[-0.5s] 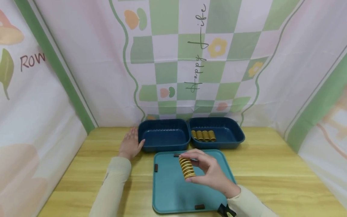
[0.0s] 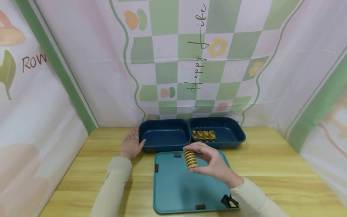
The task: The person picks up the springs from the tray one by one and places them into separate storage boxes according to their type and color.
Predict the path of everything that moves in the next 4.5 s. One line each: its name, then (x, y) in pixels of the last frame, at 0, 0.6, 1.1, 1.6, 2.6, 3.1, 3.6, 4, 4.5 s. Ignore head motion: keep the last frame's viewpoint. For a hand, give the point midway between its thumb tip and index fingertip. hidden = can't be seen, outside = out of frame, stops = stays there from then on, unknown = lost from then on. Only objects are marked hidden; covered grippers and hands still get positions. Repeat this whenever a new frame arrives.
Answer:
large yellow spring: (190, 159) (220, 128) (217, 135) (216, 135) (219, 137) stops
right hand: (195, 158) (223, 128) (223, 134) (222, 135) (243, 134) stops

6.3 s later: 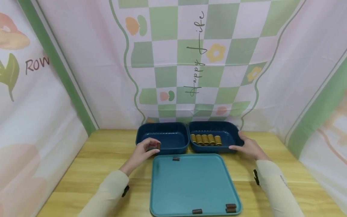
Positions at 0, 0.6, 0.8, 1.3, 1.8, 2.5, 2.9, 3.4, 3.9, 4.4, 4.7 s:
small brown spring: (159, 146) (156, 140) (154, 140) hidden hidden (152, 143) stops
small brown spring: (176, 159) (176, 159) (176, 159) (176, 159) (176, 159) hidden hidden hidden hidden (176, 154) (174, 151)
left hand: (167, 146) (164, 142) (163, 143) (163, 145) (164, 138) (183, 157) (186, 163) (184, 159) (184, 160) (185, 155) (182, 151)

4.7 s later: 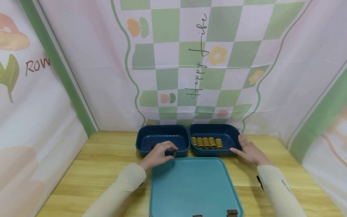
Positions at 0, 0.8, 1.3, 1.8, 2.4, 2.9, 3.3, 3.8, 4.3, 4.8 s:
small brown spring: (175, 154) (153, 127) (156, 133) (151, 142) stops
left hand: (183, 154) (160, 126) (163, 134) (158, 144) (161, 141) (181, 152) (202, 208) (207, 216) (209, 216) (207, 213)

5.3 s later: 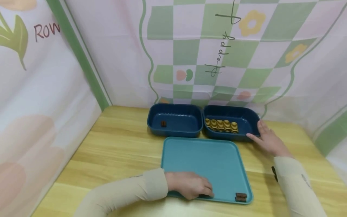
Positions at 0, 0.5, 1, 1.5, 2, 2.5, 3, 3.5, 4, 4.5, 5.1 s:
small brown spring: (204, 196) (205, 194) (206, 170) (201, 152) (197, 143) (178, 120) (172, 120) hidden hidden hidden (171, 125)
left hand: (214, 195) (215, 194) (215, 171) (208, 152) (204, 144) (186, 121) (179, 124) (178, 125) (180, 121) (195, 122) (244, 184)

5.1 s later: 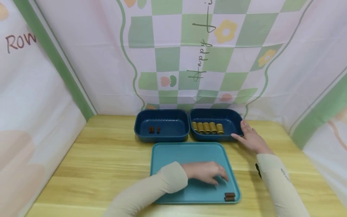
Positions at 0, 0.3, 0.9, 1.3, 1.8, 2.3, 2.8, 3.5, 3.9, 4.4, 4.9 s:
small brown spring: (230, 195) (230, 195) (230, 194) (230, 194) (231, 191) (234, 173) (225, 162) (211, 149) (190, 128) (174, 121) (164, 123)
left hand: (231, 183) (238, 196) (239, 196) (239, 197) (241, 194) (240, 173) (231, 161) (218, 149) (197, 129) (181, 122) (172, 123)

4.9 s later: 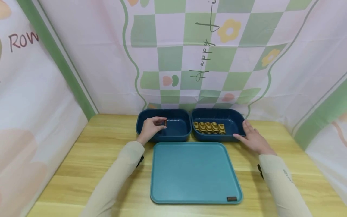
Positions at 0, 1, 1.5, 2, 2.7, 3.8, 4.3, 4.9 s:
small brown spring: (165, 123) (167, 126) (168, 128) stops
small brown spring: (232, 198) (232, 198) (232, 198) (232, 198) (232, 198) (231, 198) (233, 198) (223, 159)
left hand: (174, 123) (174, 130) (179, 123) (221, 165) (243, 202) (239, 200) (242, 202) (230, 158)

